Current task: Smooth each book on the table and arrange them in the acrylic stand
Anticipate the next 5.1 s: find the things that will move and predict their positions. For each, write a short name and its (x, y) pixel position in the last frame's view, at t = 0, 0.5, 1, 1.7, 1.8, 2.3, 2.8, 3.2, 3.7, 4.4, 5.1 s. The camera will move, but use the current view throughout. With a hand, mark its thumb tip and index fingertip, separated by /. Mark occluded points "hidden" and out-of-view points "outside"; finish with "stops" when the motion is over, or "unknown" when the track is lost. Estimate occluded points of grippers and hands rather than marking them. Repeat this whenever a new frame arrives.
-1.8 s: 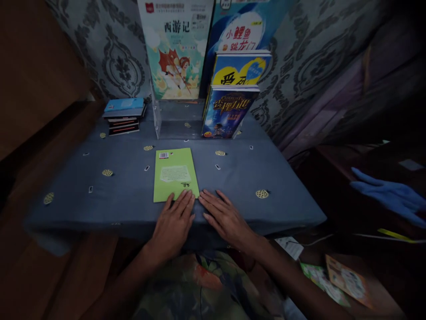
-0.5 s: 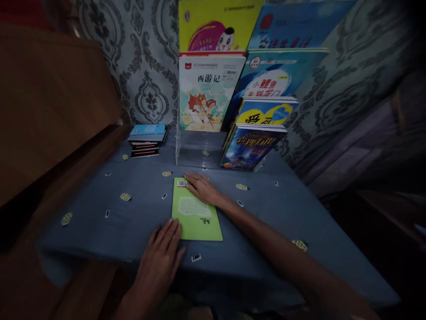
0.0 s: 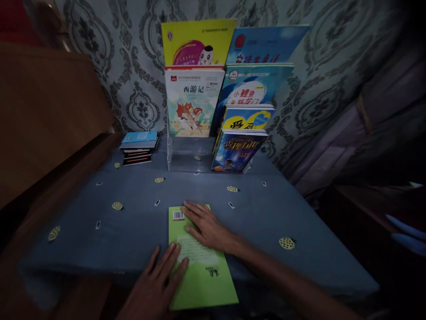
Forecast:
green paperback with boy playing guitar on cover: (198, 253) (201, 221) (191, 206) stops
left hand: (178, 297)/(187, 260) (169, 216)/(170, 220) (172, 198)/(173, 191) (174, 190)/(178, 183) (174, 190)/(179, 182) (180, 189)/(183, 181) (193, 187)/(195, 180) (197, 185)/(201, 178) (201, 188)/(205, 182) (202, 212)/(211, 204) (198, 256)/(214, 234)
right hand: (185, 228)/(179, 209) (225, 204)/(197, 212) (210, 220)/(202, 212) (185, 195)/(180, 187) (183, 192)/(177, 185) (184, 189)/(182, 180) (197, 188)/(193, 179) (201, 189)/(197, 179) (204, 199)/(199, 188) (214, 227)/(204, 211) (224, 255)/(211, 234)

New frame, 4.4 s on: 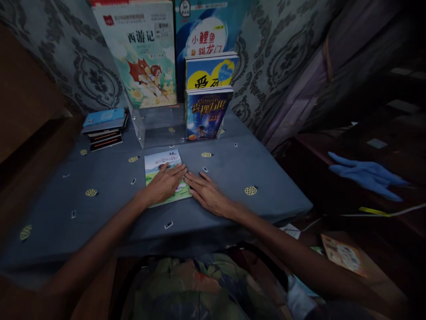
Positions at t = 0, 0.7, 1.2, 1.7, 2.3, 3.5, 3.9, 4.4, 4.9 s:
green paperback with boy playing guitar on cover: (167, 176) (167, 176) (167, 176) (167, 176) (166, 179) (140, 96) (143, 82) (148, 95) (148, 95)
left hand: (178, 181)/(187, 172) (177, 217)/(189, 196) (150, 227)/(159, 204) (153, 214)/(158, 197) unknown
right hand: (189, 191)/(179, 179) (199, 211)/(186, 197) (169, 215)/(156, 203) (153, 169)/(148, 161) (175, 181)/(173, 167) (167, 113)/(163, 105) (169, 92)/(162, 83) (168, 105)/(165, 89) (170, 108)/(167, 90)

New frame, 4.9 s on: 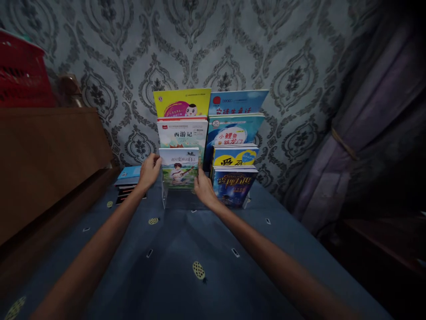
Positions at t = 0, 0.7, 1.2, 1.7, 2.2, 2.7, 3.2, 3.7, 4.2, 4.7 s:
blue paperback with girl in straw hat on cover: (129, 175) (129, 175) (136, 174) (133, 188) (130, 209) (154, 262) (159, 262) stops
left hand: (160, 159)/(161, 161) (148, 187)/(150, 187) (150, 176)/(149, 173) unknown
right hand: (197, 178)/(195, 163) (197, 185)/(199, 169) (184, 231)/(178, 219) (183, 230)/(177, 221) (182, 229)/(174, 224) (169, 254)/(158, 247) (167, 265)/(160, 251) (157, 285)/(135, 283) (123, 301)/(103, 297) (125, 265)/(121, 251)

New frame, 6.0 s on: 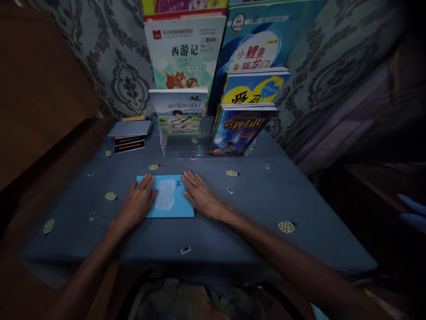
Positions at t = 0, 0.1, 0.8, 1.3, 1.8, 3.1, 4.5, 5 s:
blue paperback with girl in straw hat on cover: (163, 196) (163, 196) (163, 196) (163, 196) (158, 203) (141, 188) (174, 197) (173, 196)
left hand: (156, 190)/(156, 179) (165, 190)/(165, 178) (190, 194)/(196, 187) (188, 223)/(199, 209) (166, 227)/(171, 204) unknown
right hand: (181, 192)/(178, 177) (187, 188)/(181, 176) (193, 180)/(185, 172) (190, 185)/(183, 176) (185, 210)/(181, 191) (169, 173)/(169, 175) (189, 182)/(182, 178) (188, 182)/(181, 178)

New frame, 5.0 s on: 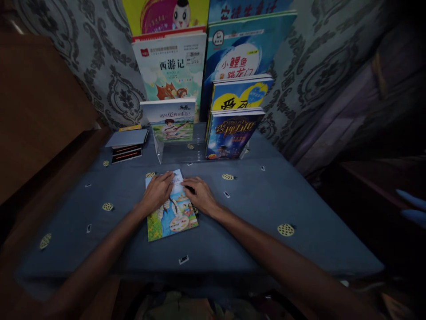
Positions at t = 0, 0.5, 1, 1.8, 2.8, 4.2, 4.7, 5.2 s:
left hand: (172, 183)/(176, 176) (177, 180)/(182, 172) (179, 187)/(185, 180) (182, 204)/(190, 195) (191, 243)/(199, 228) (150, 256)/(159, 239) (147, 256)/(159, 242) (145, 256)/(162, 235)
right hand: (184, 189)/(177, 185) (185, 188)/(177, 185) (189, 180)/(182, 176) (186, 185)/(178, 183) (197, 217)/(186, 214) unknown

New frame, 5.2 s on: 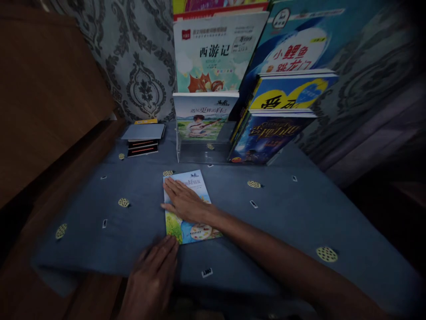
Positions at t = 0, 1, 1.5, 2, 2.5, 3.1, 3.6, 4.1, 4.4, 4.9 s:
blue paperback with girl in straw hat on cover: (190, 206) (190, 206) (190, 206) (189, 211) (186, 212) (188, 213) (195, 187) stops
left hand: (166, 266)/(185, 245) (193, 200)/(188, 181) (221, 261)/(226, 232) (188, 227)/(182, 201) (167, 191)/(162, 185) (166, 186)/(175, 191) (155, 167)/(170, 181) (161, 176)/(170, 180) (163, 176)/(173, 181) (166, 175)/(174, 181)
right hand: (160, 207)/(162, 185) (192, 181)/(187, 172) (190, 190)/(189, 176) (198, 210)/(196, 194) (196, 217)/(197, 196) (198, 212)/(199, 192) (218, 182)/(214, 163) (215, 202)/(208, 194) (214, 204)/(210, 191) (216, 204)/(210, 191)

